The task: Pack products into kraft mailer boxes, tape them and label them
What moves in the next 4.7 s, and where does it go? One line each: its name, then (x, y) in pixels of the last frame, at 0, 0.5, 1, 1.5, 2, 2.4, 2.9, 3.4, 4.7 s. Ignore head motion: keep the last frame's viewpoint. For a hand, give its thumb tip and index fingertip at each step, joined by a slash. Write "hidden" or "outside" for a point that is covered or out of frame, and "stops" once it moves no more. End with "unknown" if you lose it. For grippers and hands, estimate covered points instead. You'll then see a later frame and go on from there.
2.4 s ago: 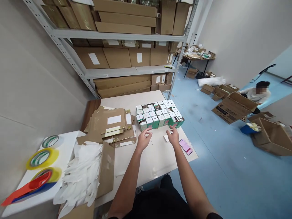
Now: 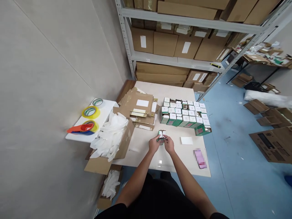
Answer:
small green and white product box: (161, 137) (158, 141) (159, 144) (161, 143) (161, 142) (161, 142) (159, 142) (159, 145) (163, 154)
pink bottle with silver lid: hidden hidden hidden (160, 142) (160, 142) (161, 142) (161, 138) (172, 133) (171, 127)
left hand: (160, 141)/(160, 135) (158, 145)/(157, 137) (157, 148)/(159, 138) (158, 143)/(157, 138) (161, 148)/(160, 136) (160, 147)/(160, 137) (158, 147)/(159, 138) (160, 141)/(158, 128) (175, 123)/(154, 103)
right hand: (165, 140)/(163, 135) (160, 146)/(158, 141) (162, 149)/(160, 142) (161, 146)/(165, 139) (165, 142)/(168, 137) (161, 144)/(163, 139) (162, 136)/(166, 132) (172, 123)/(173, 114) (166, 142)/(182, 118)

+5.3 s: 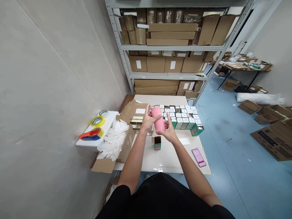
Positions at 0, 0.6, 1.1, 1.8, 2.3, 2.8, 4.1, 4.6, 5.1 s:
small green and white product box: (157, 143) (157, 143) (157, 143) (157, 143) (157, 143) (156, 144) (153, 143) (155, 142) (150, 136)
pink bottle with silver lid: (158, 120) (159, 123) (157, 123) (157, 127) (154, 132) (154, 135) (155, 141) hidden hidden
left hand: (160, 116)/(148, 104) (162, 119)/(151, 105) (160, 118)/(148, 106) (159, 121)/(151, 110) (157, 129)/(153, 121) (155, 136)/(151, 129) (153, 141)/(152, 141) (154, 142)/(154, 139) (149, 136)/(147, 134)
right hand: (156, 131)/(168, 113) (156, 132)/(166, 116) (155, 133)/(167, 116) (156, 136)/(164, 120) (160, 139)/(163, 132) (160, 139)/(160, 143) (158, 144)/(158, 141) unknown

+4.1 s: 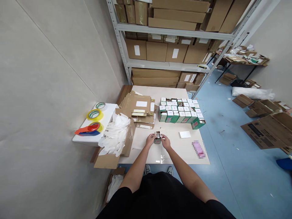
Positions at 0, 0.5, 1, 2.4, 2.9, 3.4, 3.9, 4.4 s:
small green and white product box: (157, 137) (158, 136) (153, 131) stops
orange and blue tape dispenser: (90, 129) (90, 129) (90, 129) (89, 135) (109, 121) (161, 126) (181, 145) (189, 150)
left hand: (155, 135)/(154, 135) (157, 136)/(156, 133) (151, 130)/(149, 128) (72, 164)/(68, 160) (87, 142)/(85, 138) (132, 125)/(128, 121) (159, 134)/(155, 130) (177, 135)/(174, 130)

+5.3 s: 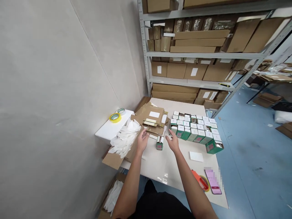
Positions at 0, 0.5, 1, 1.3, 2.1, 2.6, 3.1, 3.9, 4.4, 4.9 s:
kraft mailer box with white label: (152, 116) (152, 116) (151, 117) (152, 117) (164, 108) (174, 130) (168, 153) (165, 158) stops
left hand: (148, 133)/(147, 129) (141, 117)/(142, 115) unknown
right hand: (167, 136)/(168, 129) (155, 123)/(156, 119) (154, 124)/(157, 122) (156, 123)/(157, 121) (176, 118)/(178, 116) (191, 144)/(193, 141) (185, 164)/(187, 157) (174, 163)/(179, 157) (176, 170)/(181, 164) (174, 169)/(177, 164)

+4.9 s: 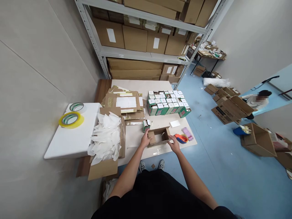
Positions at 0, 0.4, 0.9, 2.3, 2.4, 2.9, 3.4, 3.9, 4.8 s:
orange and blue tape dispenser: (181, 139) (181, 139) (181, 139) (181, 139) (181, 139) (181, 137) (180, 140) (188, 128) (176, 130)
kraft mailer box with white label: (158, 137) (159, 137) (158, 138) (158, 136) (158, 136) (158, 135) (162, 135) (165, 136) hidden
right hand: (168, 141)/(168, 136) (167, 141)/(167, 137) (166, 140)/(167, 136) (167, 134)/(168, 134) (169, 133)/(170, 130) (184, 132)/(183, 131) (183, 143)/(182, 141) (190, 132)/(189, 130) (180, 135)/(178, 132)

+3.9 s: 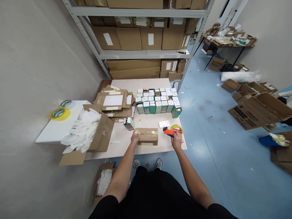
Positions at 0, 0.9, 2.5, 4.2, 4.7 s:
orange and blue tape dispenser: (173, 131) (153, 132) (158, 135) hidden (149, 135)
right hand: (172, 136)/(171, 132) (152, 138)/(152, 134) (157, 140)/(156, 135) unknown

